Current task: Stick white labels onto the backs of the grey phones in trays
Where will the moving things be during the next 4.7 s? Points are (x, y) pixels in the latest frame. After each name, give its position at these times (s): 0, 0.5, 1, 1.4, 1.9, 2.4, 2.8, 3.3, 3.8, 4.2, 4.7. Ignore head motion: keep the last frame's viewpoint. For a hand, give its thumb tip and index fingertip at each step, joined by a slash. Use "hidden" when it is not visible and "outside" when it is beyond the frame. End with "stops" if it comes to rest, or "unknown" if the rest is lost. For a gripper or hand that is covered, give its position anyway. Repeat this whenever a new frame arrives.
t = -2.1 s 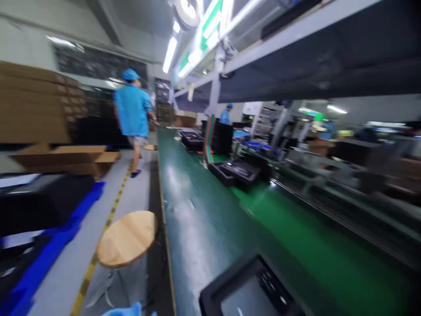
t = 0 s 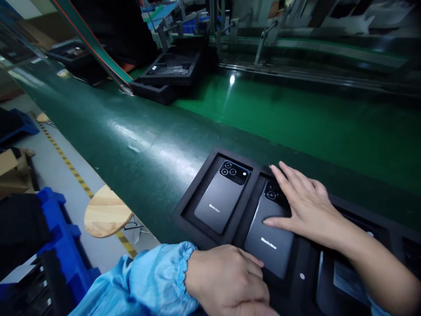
small white printed label: (266, 170) (322, 169) (284, 234) (274, 235) stops
right hand: (263, 215)/(271, 167) (349, 173)/(334, 175) (298, 235)/(296, 229) (283, 230)/(282, 229) stops

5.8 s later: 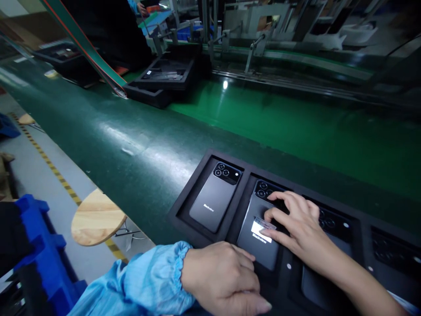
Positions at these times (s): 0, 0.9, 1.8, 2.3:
right hand: (263, 226)/(268, 219) (250, 223)/(260, 183) (265, 233)/(264, 182) (264, 229)/(262, 180)

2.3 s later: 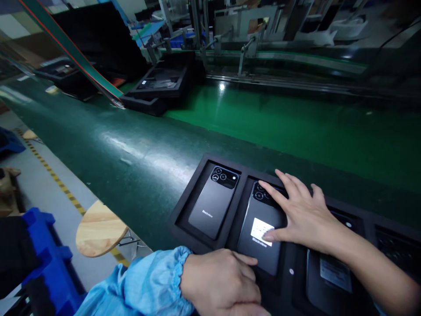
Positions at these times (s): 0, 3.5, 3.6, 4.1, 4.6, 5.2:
small white printed label: hidden outside outside hidden hidden (287, 280)
white label roll with trailing backing strip: hidden (289, 313) outside outside outside (290, 286)
left hand: outside/(252, 314) (266, 271)/(304, 265) (273, 273)/(316, 276) (283, 259)/(275, 236) (286, 308)/(293, 288) (266, 202)/(300, 243)
right hand: (265, 231)/(261, 181) outside/(304, 295) outside/(305, 295) outside/(271, 271) outside/(285, 270) (298, 293)/(289, 264)

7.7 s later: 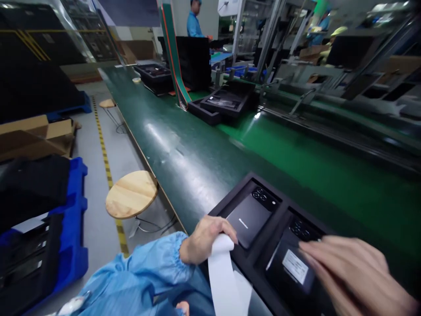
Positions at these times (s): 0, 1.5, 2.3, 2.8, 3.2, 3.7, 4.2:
small white printed label: (291, 241) (248, 218) stops
white label roll with trailing backing strip: (222, 262) (218, 257) (219, 256) (219, 254) (218, 254) (216, 257) (215, 258)
left hand: (224, 217)/(237, 244) (237, 241)/(233, 253) (237, 241)/(234, 252) (237, 240)/(234, 248) (238, 241)/(234, 249) stops
right hand: (303, 253)/(294, 244) (254, 213)/(256, 217) stops

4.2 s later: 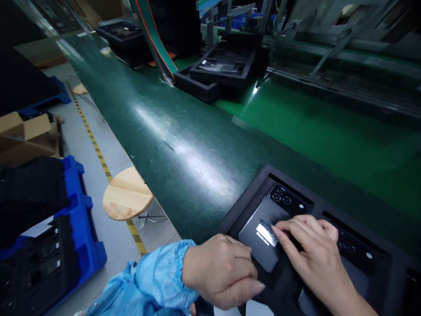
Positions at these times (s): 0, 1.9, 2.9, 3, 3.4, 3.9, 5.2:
white label roll with trailing backing strip: (230, 311) (220, 306) (220, 304) stops
left hand: (264, 295)/(253, 286) (271, 305)/(249, 288) (269, 298)/(252, 291) stops

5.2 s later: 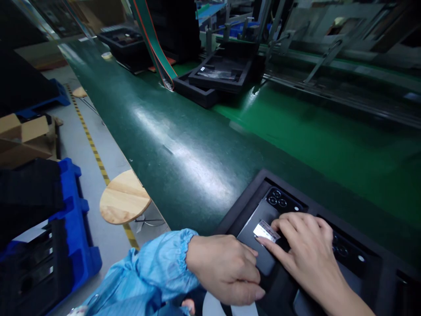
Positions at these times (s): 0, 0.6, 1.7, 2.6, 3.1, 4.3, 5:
right hand: (265, 234)/(276, 229) (256, 220)/(269, 190) (265, 231)/(272, 189) (262, 219)/(270, 188) (254, 218)/(268, 185) (284, 266)/(266, 243) (286, 266)/(268, 246)

